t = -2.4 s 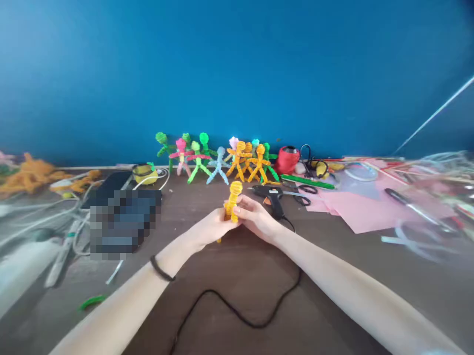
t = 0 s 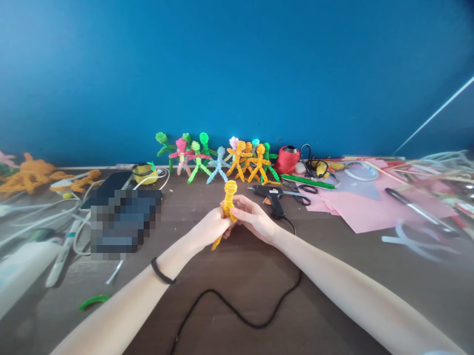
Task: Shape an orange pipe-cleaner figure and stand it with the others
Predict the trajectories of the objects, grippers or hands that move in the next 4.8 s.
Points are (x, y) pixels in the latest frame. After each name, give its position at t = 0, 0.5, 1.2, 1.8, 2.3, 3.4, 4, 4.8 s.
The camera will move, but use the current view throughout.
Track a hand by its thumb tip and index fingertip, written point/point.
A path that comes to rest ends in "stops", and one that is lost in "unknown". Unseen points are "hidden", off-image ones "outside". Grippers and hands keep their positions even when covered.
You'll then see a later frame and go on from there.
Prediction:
left hand: (241, 217)/(237, 225) (235, 215)/(238, 211) (238, 213)/(239, 219) (236, 215)/(236, 220) (233, 202)/(230, 207) (234, 207)/(232, 204) (231, 206)/(230, 203) (231, 214)/(234, 208)
right hand: (232, 211)/(227, 203) (239, 199)/(231, 198) (239, 199)/(243, 207) (237, 200)/(237, 204) (237, 199)/(239, 203) (234, 209)/(235, 198) (234, 213)/(236, 202) (233, 214)/(239, 210)

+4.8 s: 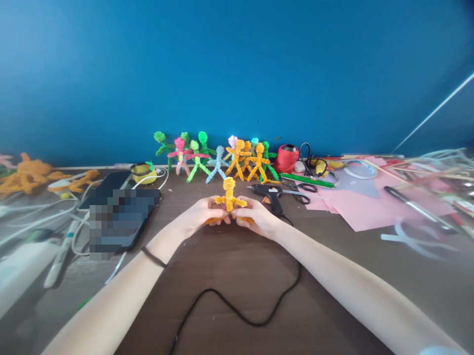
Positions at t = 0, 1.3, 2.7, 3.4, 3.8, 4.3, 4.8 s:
orange pipe-cleaner figure: (230, 203) (230, 201) (188, 170) (176, 156) (183, 158) (186, 160) (188, 159)
left hand: (230, 213)/(233, 207) (233, 208)/(229, 206) (189, 180)/(185, 175) (178, 163)/(173, 158) (185, 166)/(180, 162) stops
right hand: (232, 213)/(238, 209) (233, 207)/(235, 206) (232, 204)/(231, 197) (232, 205)/(230, 200) stops

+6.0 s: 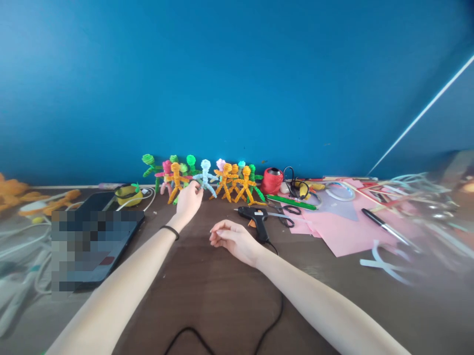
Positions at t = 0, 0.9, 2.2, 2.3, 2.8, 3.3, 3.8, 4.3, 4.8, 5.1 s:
orange pipe-cleaner figure: (224, 181) (224, 181) (224, 181) (224, 181) (224, 181) (224, 180) (211, 181) (220, 178) stops
left hand: (202, 189)/(202, 189) (200, 185)/(200, 187) (201, 188)/(202, 190) (201, 189)/(202, 189) (222, 186)/(219, 188) (225, 186)/(223, 188) (213, 185)/(212, 189) (219, 182)/(218, 186) (219, 187)/(217, 184) (216, 199)/(215, 191)

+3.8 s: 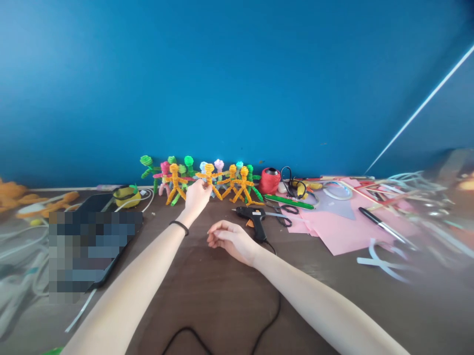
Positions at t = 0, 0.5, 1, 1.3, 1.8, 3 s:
left hand: (211, 186)/(210, 190) (217, 183)/(216, 187) (217, 187)/(215, 185) (214, 199)/(213, 192) (215, 200)/(217, 199) (215, 200)/(219, 202)
right hand: (214, 233)/(212, 233) (214, 232)/(212, 233) (215, 233)/(213, 233) (214, 234)/(212, 233) (255, 169)/(253, 170) (247, 160)/(252, 160)

